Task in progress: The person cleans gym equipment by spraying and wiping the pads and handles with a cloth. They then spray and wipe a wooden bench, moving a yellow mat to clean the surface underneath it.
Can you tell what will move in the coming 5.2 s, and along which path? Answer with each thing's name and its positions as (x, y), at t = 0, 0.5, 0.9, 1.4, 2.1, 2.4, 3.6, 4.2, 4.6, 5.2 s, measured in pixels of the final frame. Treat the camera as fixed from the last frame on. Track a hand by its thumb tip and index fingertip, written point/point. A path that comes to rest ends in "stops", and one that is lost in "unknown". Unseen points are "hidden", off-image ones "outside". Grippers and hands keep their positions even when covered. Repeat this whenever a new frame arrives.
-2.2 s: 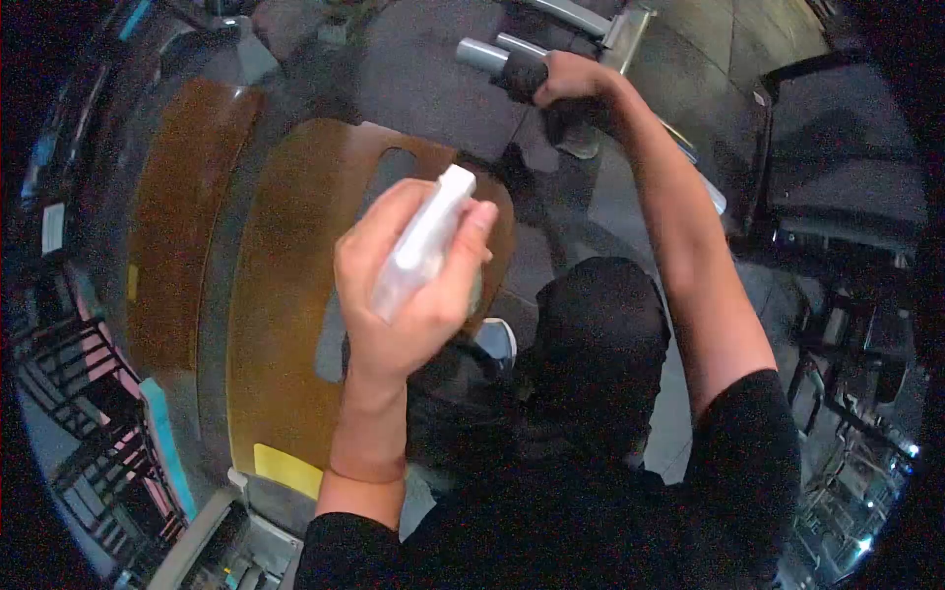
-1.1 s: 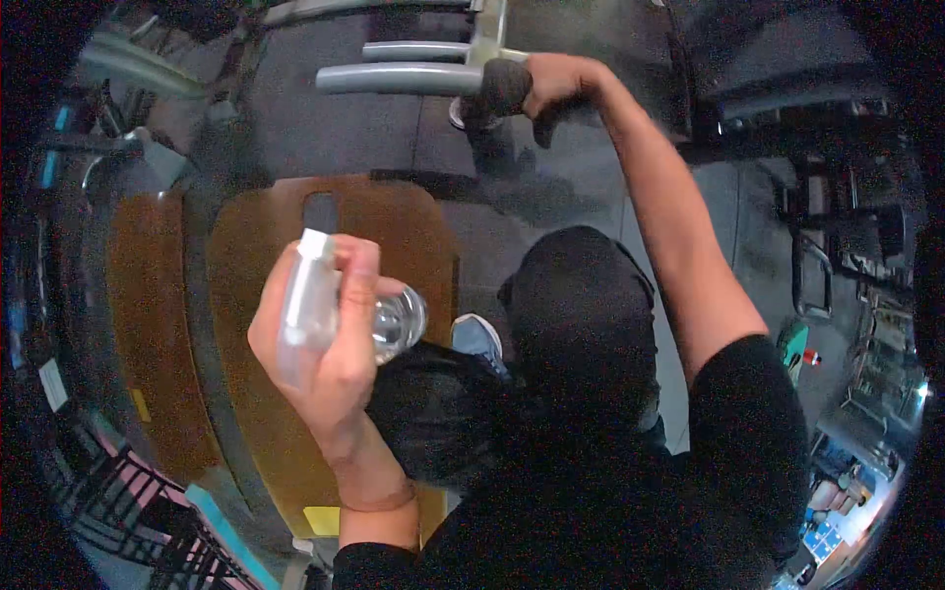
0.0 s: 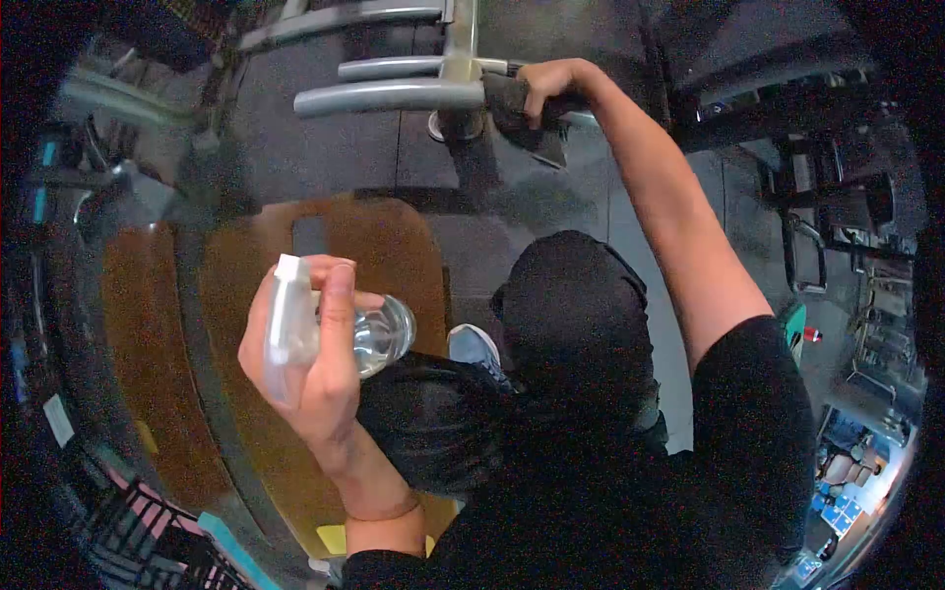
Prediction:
clear spray bottle: (332, 332) (319, 331) (351, 344) (357, 354) (343, 347) (342, 360) (325, 342) (361, 194) (440, 122) (442, 133)
dark grey cleaning cloth: (518, 108) (531, 106) (555, 100) (568, 101) (569, 114) (575, 110) (586, 106) (596, 98) (601, 78) (608, 46)
left hand: (341, 268)/(338, 267) (320, 273)/(321, 272) (355, 281)/(351, 276) (361, 291)/(358, 286) (351, 286)/(349, 280) (343, 304)/(340, 295) (341, 288)/(336, 285) (377, 155)/(367, 161) (455, 91)/(435, 103) (454, 99)/(434, 112)
right hand: (534, 124)/(522, 111) (548, 127)/(536, 106) (556, 108)/(558, 85) (564, 115)/(565, 87) (588, 126)/(581, 105) (582, 127)/(583, 95) (581, 127)/(587, 87) (596, 113)/(600, 96) unknown

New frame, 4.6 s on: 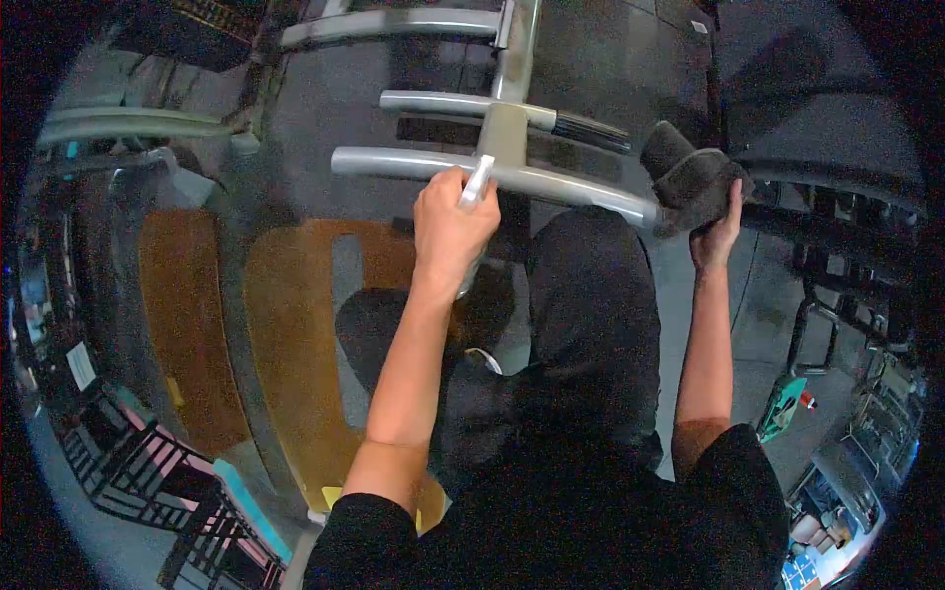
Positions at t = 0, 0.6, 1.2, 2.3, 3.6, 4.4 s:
clear spray bottle: (472, 214) (475, 215) (386, 206) (382, 200) stops
dark grey cleaning cloth: (647, 161) (661, 134) (490, 147) (503, 112) (460, 107) (438, 102)
left hand: (491, 183)/(471, 190) (490, 182)/(470, 188) (391, 153)/(385, 148) stops

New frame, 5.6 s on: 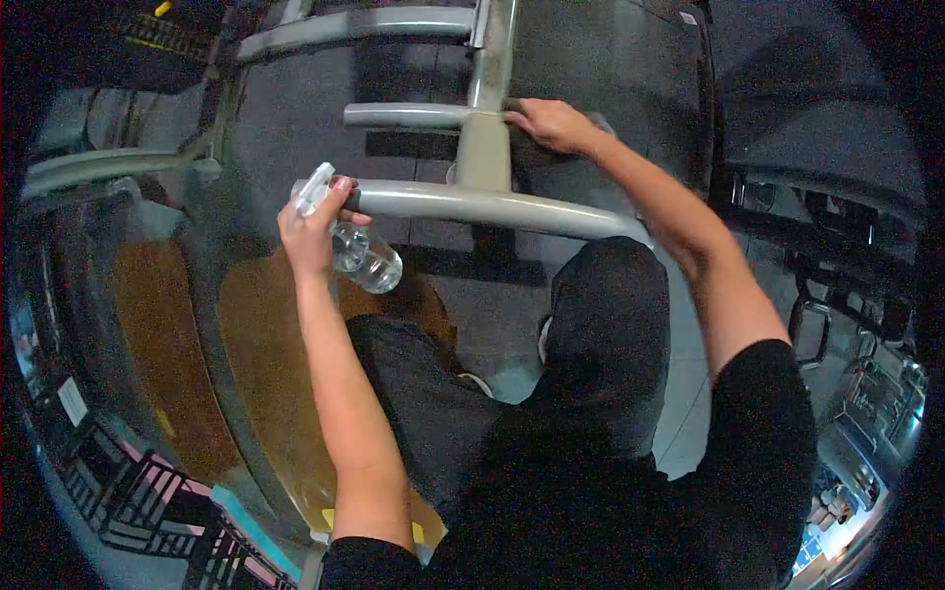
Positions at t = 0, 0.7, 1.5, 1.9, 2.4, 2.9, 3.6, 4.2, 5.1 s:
dark grey cleaning cloth: (569, 128) (554, 133) (577, 138) (583, 136) (552, 132) (606, 140) (579, 129) (380, 118) (635, 144)
right hand: (508, 121)/(527, 115) (564, 158)/(557, 131) (589, 141)/(591, 120) (591, 167)/(591, 134) (564, 152)/(557, 121) (602, 165)/(609, 132) (566, 143)/(583, 124) (335, 134)/(359, 110) (627, 158)/(650, 171)

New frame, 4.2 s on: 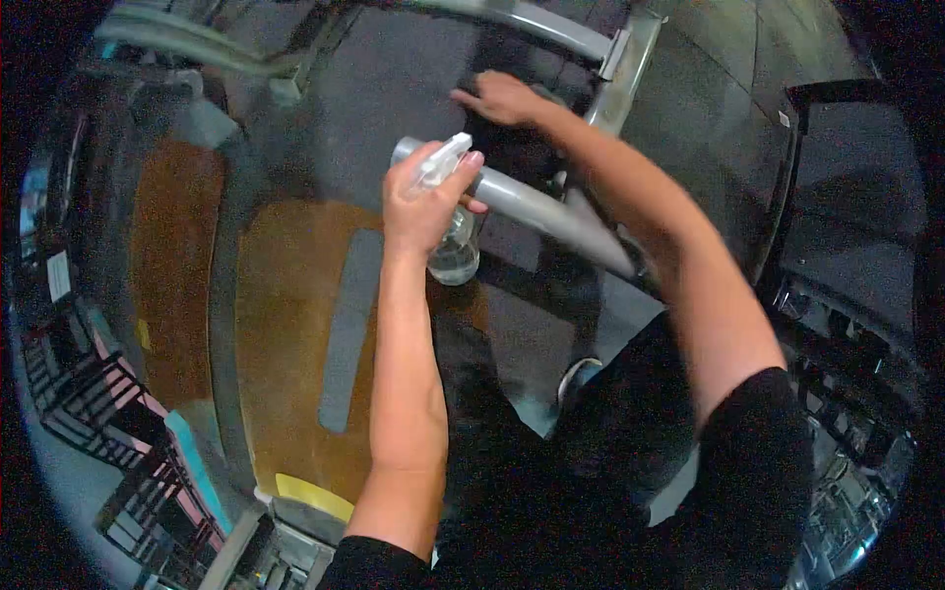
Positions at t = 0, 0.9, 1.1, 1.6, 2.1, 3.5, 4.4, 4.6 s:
clear spray bottle: (450, 221) (451, 224) (452, 225) (544, 190) (541, 99) (558, 76) (565, 67) (564, 66)
dark grey cleaning cloth: (499, 106) (721, 227) (750, 272) (793, 323) (770, 215) (634, 30) (642, 23) (643, 45)
left hand: (481, 155)/(469, 146) (477, 159)/(472, 150) (477, 165)/(473, 159) (613, 157)/(578, 129) (597, 104)/(589, 95) (591, 70)/(577, 65) (594, 70)/(579, 59) (595, 56)/(580, 53)
right hand: (448, 103)/(477, 89) (712, 238)/(723, 255) (771, 266)/(761, 270) (830, 367)/(826, 331) (811, 234)/(801, 210) (616, 27)/(647, 19) (627, 15)/(660, 18) (611, 45)/(638, 29)

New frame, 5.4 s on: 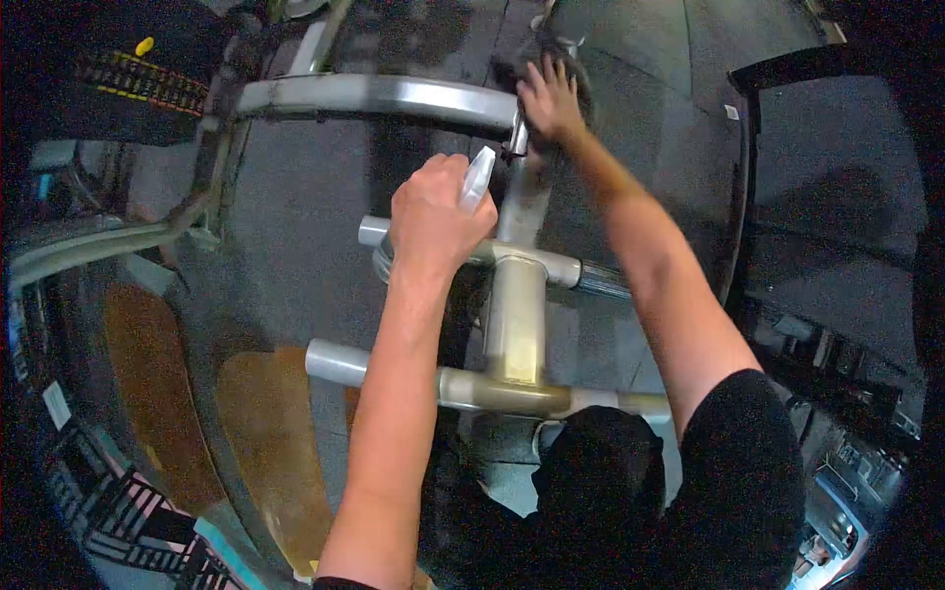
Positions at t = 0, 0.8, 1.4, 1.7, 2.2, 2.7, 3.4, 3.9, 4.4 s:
dark grey cleaning cloth: (549, 80) (547, 75) (537, 170) (552, 103) (541, 211) (539, 187) (543, 73) (532, 124) (552, 84)
left hand: (479, 189)/(462, 182) (484, 181)/(467, 186) (487, 200)/(467, 199) (479, 192)/(460, 190) (464, 190)/(454, 188) (463, 182)/(448, 182) (462, 196)/(444, 183) (462, 191)/(447, 182) (462, 200)/(445, 188)
right hand: (517, 88)/(532, 59) (517, 64)/(531, 38) (504, 159)/(549, 125) (524, 66)/(556, 51) (505, 243)/(492, 233) (515, 220)/(490, 192) (519, 71)/(543, 44) (505, 129)/(550, 107) (534, 46)/(578, 54)

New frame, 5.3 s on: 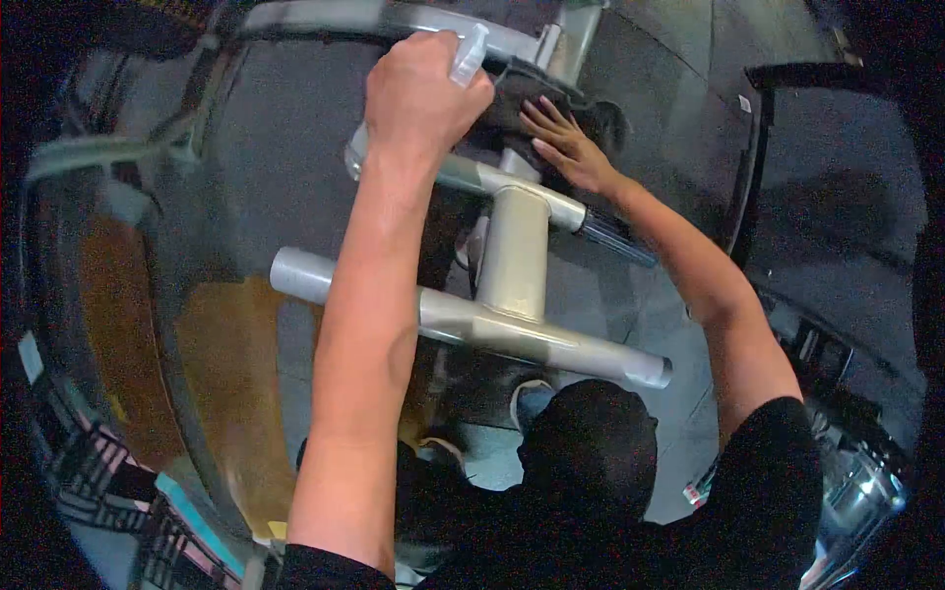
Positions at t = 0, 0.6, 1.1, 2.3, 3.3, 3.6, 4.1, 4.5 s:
clear spray bottle: (436, 86) (370, 162) (291, 584) (425, 531) outside stops
dark grey cleaning cloth: (549, 118) (552, 141) (682, 125) (358, 459) (354, 547) (353, 555) outside (368, 486)
left hand: (474, 64)/(458, 53) (418, 177)/(396, 130) (242, 549)/(231, 535) (415, 532)/(408, 532) (349, 557)/(331, 554) (352, 571)/(336, 569) outside (415, 522)/(404, 521)
right hand: (533, 152)/(521, 117) (537, 148)/(525, 132) (765, 123)/(784, 82) (356, 473)/(331, 463) (359, 536)/(346, 533) (365, 535)/(334, 534) outside (442, 415)/(427, 417)

